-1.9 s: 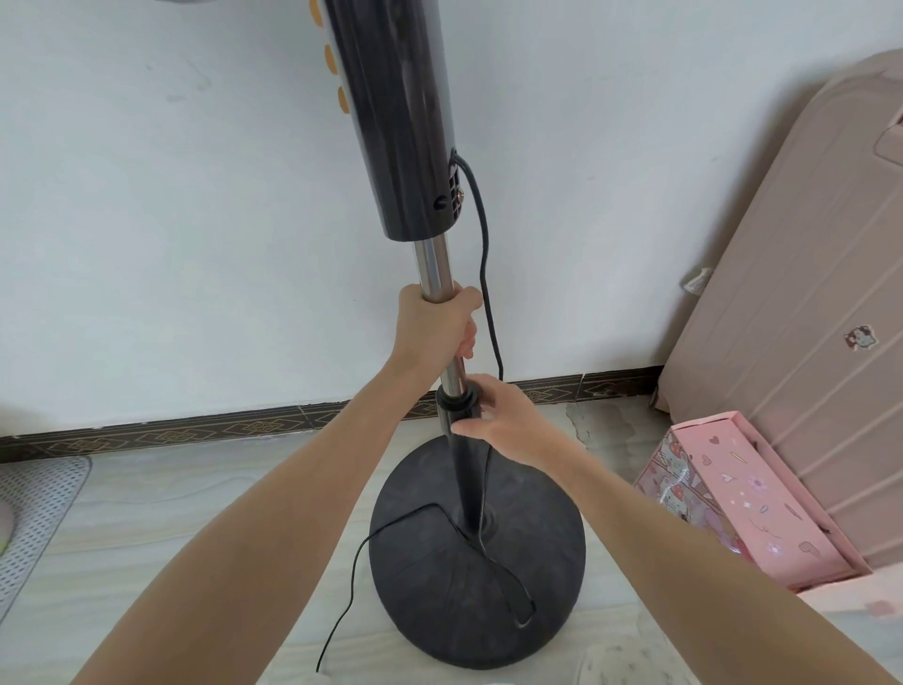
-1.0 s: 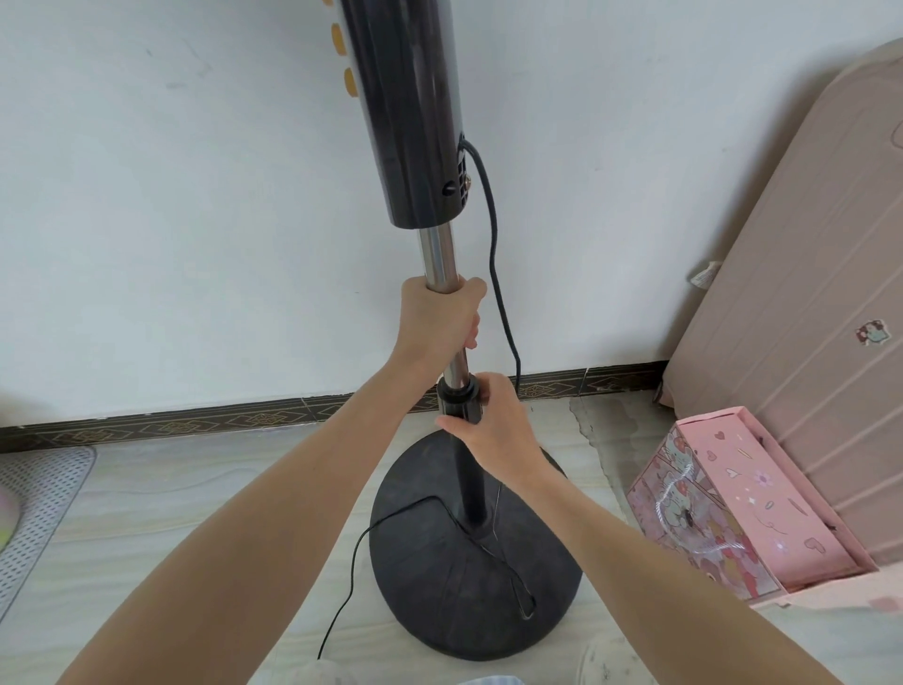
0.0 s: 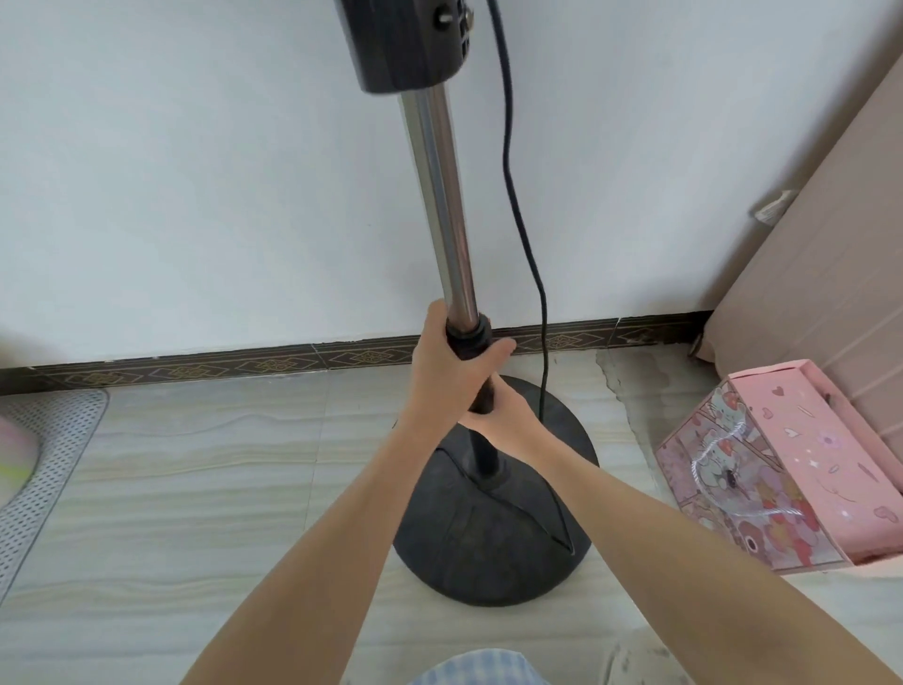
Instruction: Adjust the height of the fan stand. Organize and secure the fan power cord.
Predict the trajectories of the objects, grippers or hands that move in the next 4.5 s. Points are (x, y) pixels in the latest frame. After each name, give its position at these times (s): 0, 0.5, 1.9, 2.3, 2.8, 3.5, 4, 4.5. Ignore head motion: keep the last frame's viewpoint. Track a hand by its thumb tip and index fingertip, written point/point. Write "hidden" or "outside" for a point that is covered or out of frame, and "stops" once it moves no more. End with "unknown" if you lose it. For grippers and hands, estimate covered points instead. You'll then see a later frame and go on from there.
black pedestal fan: (443, 212) (452, 231) (440, 203) (440, 203) (420, 194) hidden hidden hidden
left hand: (512, 341)/(478, 309) (500, 334)/(473, 317) (473, 406)/(457, 367) (473, 404)/(479, 374) (452, 239)/(430, 258) unknown
right hand: (446, 411)/(460, 380) (455, 410)/(461, 395) (522, 381)/(553, 353) (501, 529)/(479, 529) (661, 473)/(612, 448) unknown

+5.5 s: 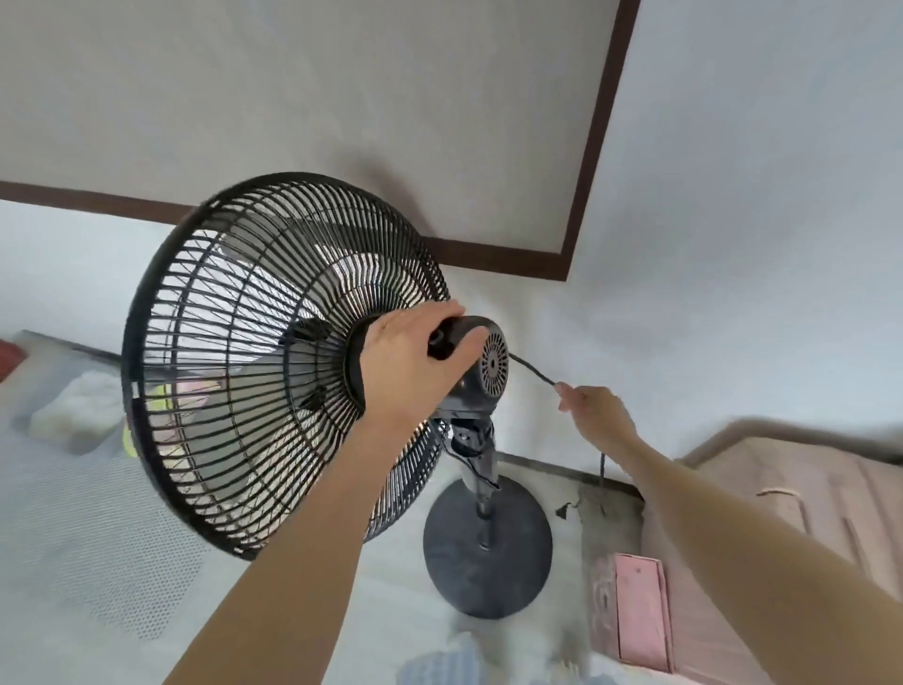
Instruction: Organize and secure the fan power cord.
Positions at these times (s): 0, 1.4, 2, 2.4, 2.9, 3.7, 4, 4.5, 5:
black pedestal fan: (459, 417) (459, 435) (455, 425) (453, 427) (463, 427) (463, 416) (468, 426) stops
black power cord: (543, 377) (430, 369) (564, 351) (540, 415) (548, 386) (574, 474) (461, 343) (471, 287) (466, 357)
left hand: (477, 323)/(463, 311) (390, 275)/(436, 291) (422, 331)/(424, 313) (412, 328)/(436, 311) (437, 339)/(440, 320) (454, 314)/(444, 299) (415, 297)/(455, 302) (435, 319)/(440, 305) (481, 349)/(466, 305)
right hand: (563, 380)/(559, 408) (425, 338)/(469, 323) (429, 277)/(461, 265) (504, 347)/(483, 334) (562, 426)/(554, 395) (482, 427)/(486, 423) (448, 357)/(506, 351) (443, 306)/(455, 292) (533, 383)/(529, 404)

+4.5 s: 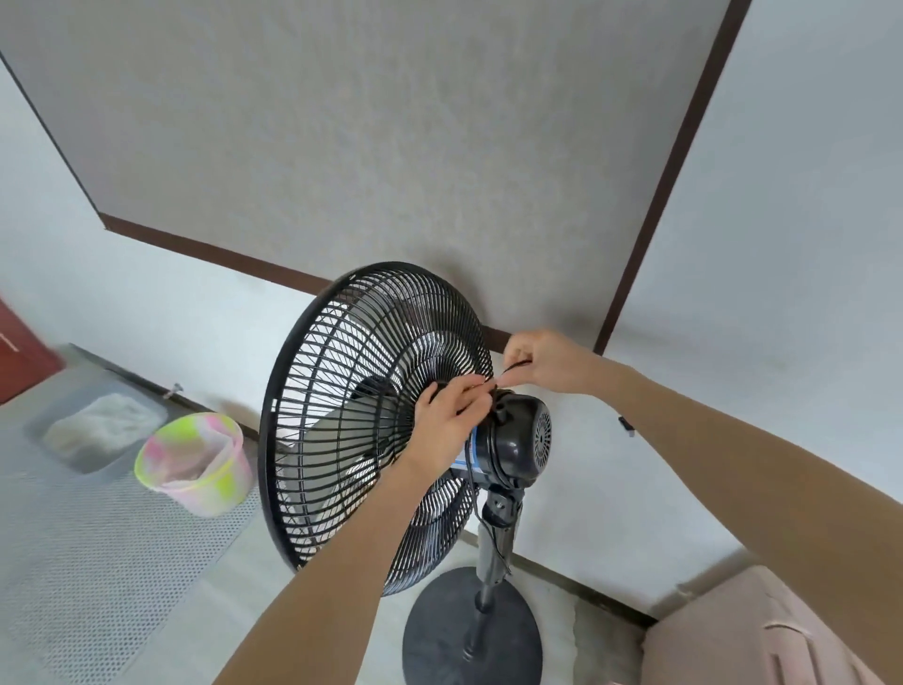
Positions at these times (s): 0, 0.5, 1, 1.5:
black pedestal fan: (487, 487) (492, 486) (499, 496) (505, 496)
black power cord: (505, 373) (490, 432) (488, 428) (490, 415)
left hand: (490, 390)/(492, 380) (525, 420)/(513, 384) (520, 428)/(507, 386) (522, 443)/(474, 359)
right hand: (495, 381)/(507, 372) (554, 465)/(550, 483) (553, 508)/(522, 470) (513, 386)/(488, 390)

